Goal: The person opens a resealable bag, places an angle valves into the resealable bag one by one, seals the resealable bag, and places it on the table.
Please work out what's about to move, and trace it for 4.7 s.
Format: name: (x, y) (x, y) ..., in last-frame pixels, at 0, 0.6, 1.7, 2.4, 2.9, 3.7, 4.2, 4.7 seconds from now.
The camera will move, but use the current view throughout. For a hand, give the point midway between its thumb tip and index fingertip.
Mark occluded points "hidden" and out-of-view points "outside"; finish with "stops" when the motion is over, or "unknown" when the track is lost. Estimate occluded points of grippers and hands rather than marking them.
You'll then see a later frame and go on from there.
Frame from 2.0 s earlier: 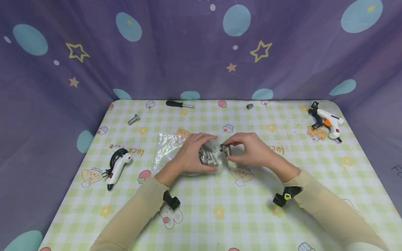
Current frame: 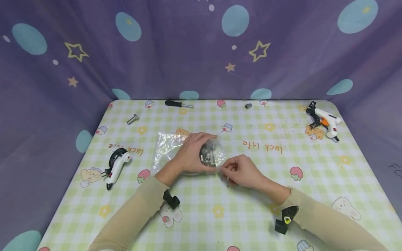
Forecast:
clear resealable plastic bag: (187, 153) (194, 155) (198, 154) (202, 155) (208, 153) (219, 141) (221, 132) (223, 134)
left hand: (212, 153) (215, 135) (207, 124) (200, 125) (196, 123) (192, 115) (191, 113) (194, 116)
right hand: (215, 172) (218, 178) (227, 172) (232, 157) (239, 142) (248, 117) (254, 109) (257, 113)

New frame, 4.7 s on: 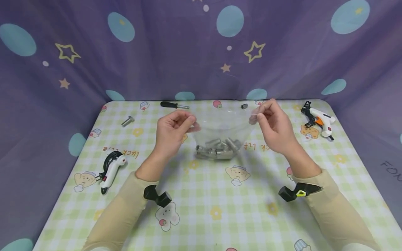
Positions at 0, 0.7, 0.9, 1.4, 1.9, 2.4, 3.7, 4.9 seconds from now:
left hand: (190, 118) (195, 120) (195, 121) (198, 120) (202, 118) (207, 117) (209, 119) (215, 120)
right hand: (253, 114) (201, 119) (200, 120) (201, 119) (212, 120) (214, 118) (229, 118) (235, 118)

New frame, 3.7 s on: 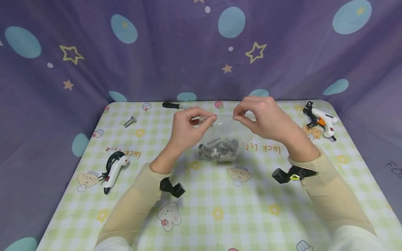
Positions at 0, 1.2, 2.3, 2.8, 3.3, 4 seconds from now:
left hand: (211, 119) (216, 120) (213, 119) (212, 117) (208, 126) (207, 139)
right hand: (230, 118) (236, 118) (243, 118) (248, 119) (248, 118) (233, 144)

